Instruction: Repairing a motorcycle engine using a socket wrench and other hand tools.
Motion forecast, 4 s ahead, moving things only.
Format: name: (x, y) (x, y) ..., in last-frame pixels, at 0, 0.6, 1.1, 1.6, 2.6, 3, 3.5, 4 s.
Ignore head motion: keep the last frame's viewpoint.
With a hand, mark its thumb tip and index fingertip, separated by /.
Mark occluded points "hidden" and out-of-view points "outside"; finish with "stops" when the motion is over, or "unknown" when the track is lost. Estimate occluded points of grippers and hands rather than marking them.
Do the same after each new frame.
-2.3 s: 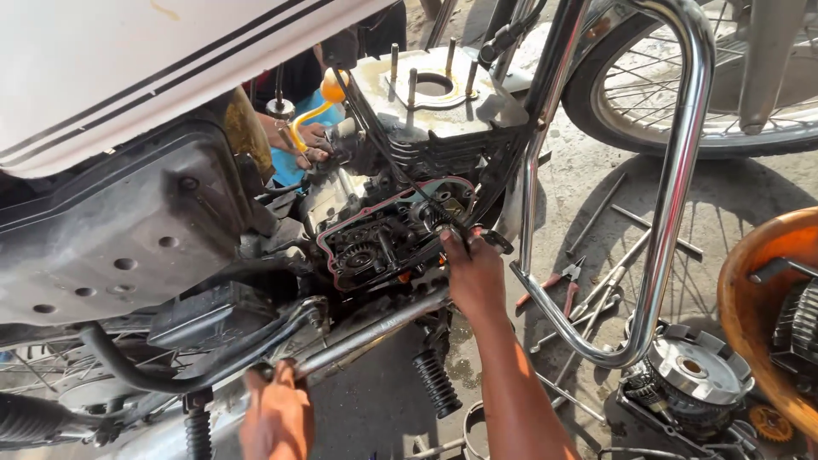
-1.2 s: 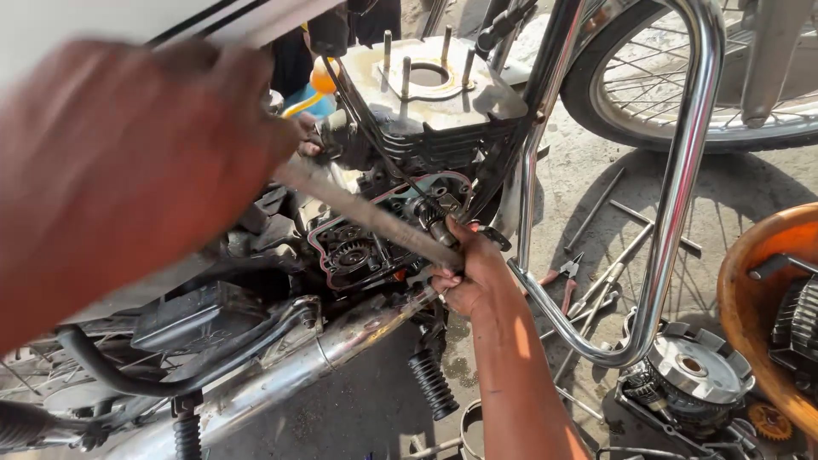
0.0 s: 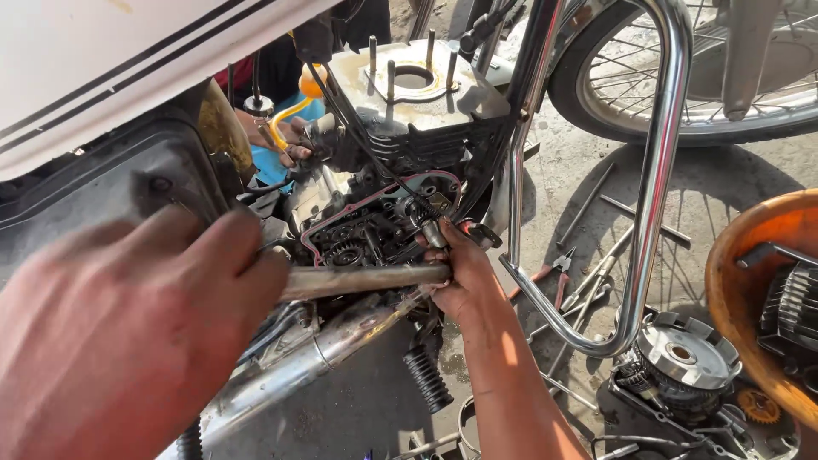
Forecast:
long steel T-handle wrench: (339, 280) (310, 279) (394, 330) (414, 260) (458, 153) (371, 339) (376, 324) (454, 201)
L-shaped socket wrench: (436, 239) (433, 233) (456, 226) (447, 241) (448, 228) (442, 226) (463, 237) hidden
left hand: (244, 299)/(259, 269) (174, 307)/(198, 275) (340, 388)/(339, 369) (336, 265)/(367, 220) (460, 38)/(433, 20) (297, 378)/(307, 379) (278, 358)/(279, 361) (473, 78)/(454, 71)
right hand: (448, 219)/(435, 226) (448, 216)/(435, 229) (455, 220)/(452, 247) (461, 222)/(446, 236) (462, 221)/(436, 232) (439, 215)/(440, 245) (467, 219)/(463, 229) (486, 226)/(481, 227)

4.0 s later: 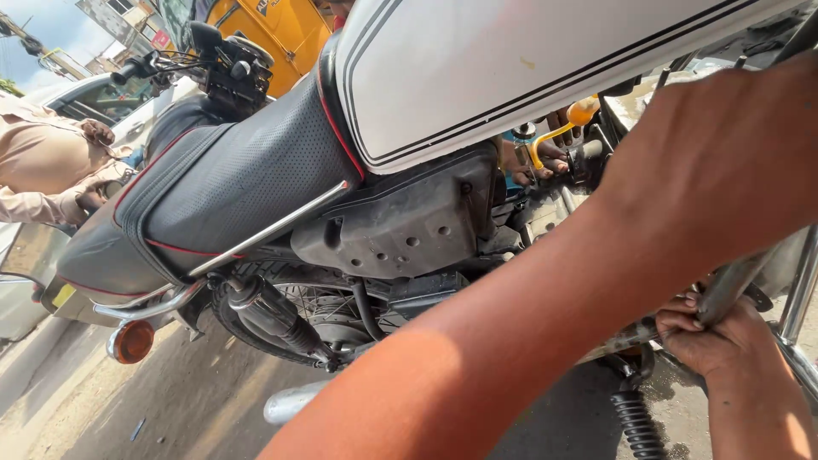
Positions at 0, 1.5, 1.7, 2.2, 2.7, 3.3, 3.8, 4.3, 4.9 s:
long steel T-handle wrench: (754, 256) (538, 356) (555, 377) hidden hidden (527, 363) (734, 298) (615, 341) (561, 361)
L-shaped socket wrench: hidden (663, 270) (678, 280) (666, 279) (654, 278) (667, 288) (657, 277) (648, 266) (675, 269)
left hand: outside/(798, 125) (462, 377)/(464, 386) (482, 381)/(488, 393) (806, 236)/(753, 208) unknown
right hand: (703, 281)/(698, 280) (647, 272)/(660, 295) (659, 278)/(664, 294) (677, 273)/(660, 276) (678, 273)/(646, 274) (661, 275)/(658, 293) (686, 270)/(665, 281) (673, 263)/(645, 266) (686, 263)/(672, 284)

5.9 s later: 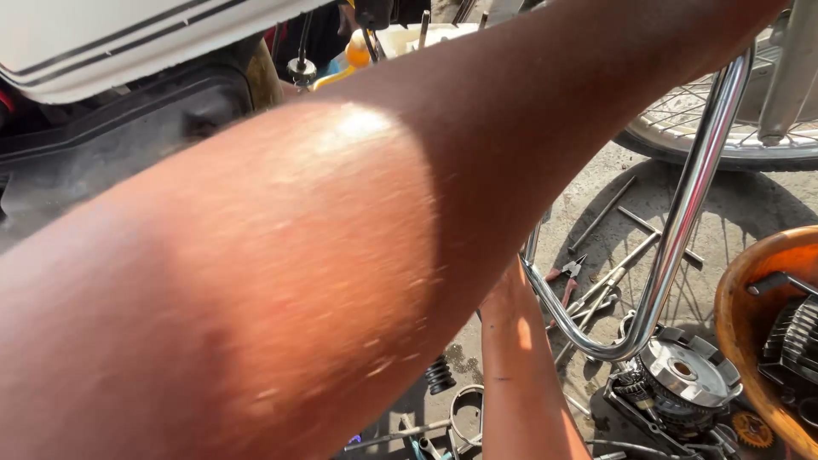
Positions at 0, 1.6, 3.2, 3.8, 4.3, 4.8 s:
long steel T-handle wrench: hidden hidden (471, 155) (368, 293) (386, 242) (419, 152)
L-shaped socket wrench: hidden (457, 219) (455, 220) (482, 220) hidden hidden
right hand: (469, 208)/(469, 221) (469, 209)/(445, 218) (476, 223)/(456, 229) (495, 208)/(481, 227) (468, 213)/(466, 222) (481, 210)/(459, 220)

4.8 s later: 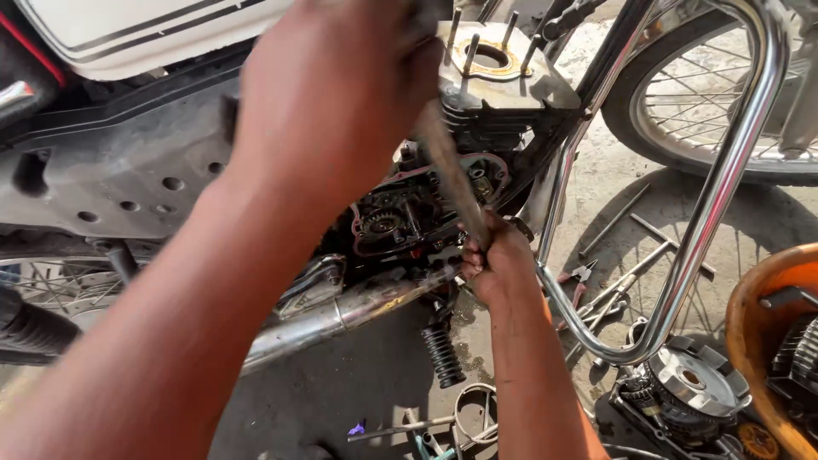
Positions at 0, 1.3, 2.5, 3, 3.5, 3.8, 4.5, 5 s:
long steel T-handle wrench: (444, 153) hidden (371, 312) (349, 361) (366, 417) (434, 421) (410, 366) (415, 367)
L-shaped socket wrench: hidden hidden (479, 229) (480, 245) (489, 249) (493, 254) (399, 347) (421, 387)
right hand: (489, 213)/(467, 223) (493, 217)/(481, 221) (481, 206)/(473, 219) (479, 216)/(471, 224) (477, 197)/(473, 202) (482, 199)/(474, 202) (379, 312)/(375, 315) (452, 224)/(449, 228)

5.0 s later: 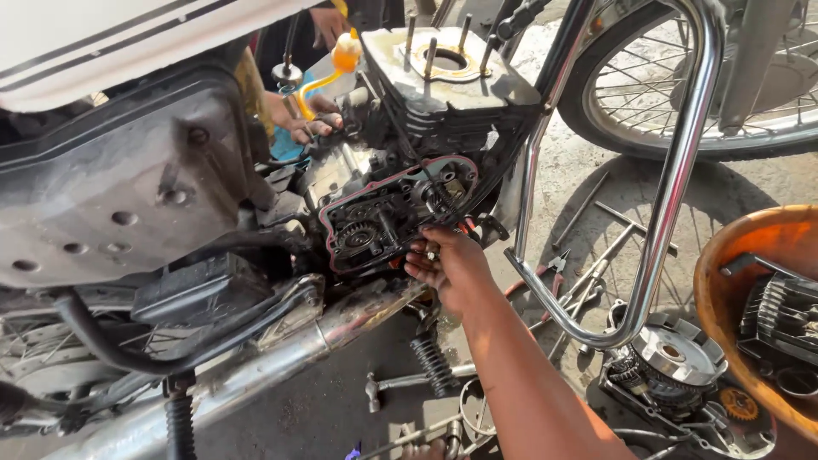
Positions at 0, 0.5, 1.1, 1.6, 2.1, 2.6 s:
L-shaped socket wrench: (415, 402) (434, 429) stops
small metal nut: (432, 250) (441, 217) (448, 221) (445, 239) hidden hidden
right hand: (427, 231)/(425, 235) (435, 218)/(444, 215) (435, 216)/(447, 217) (446, 224)/(450, 224) (420, 202)/(430, 207) (421, 203)/(427, 205)

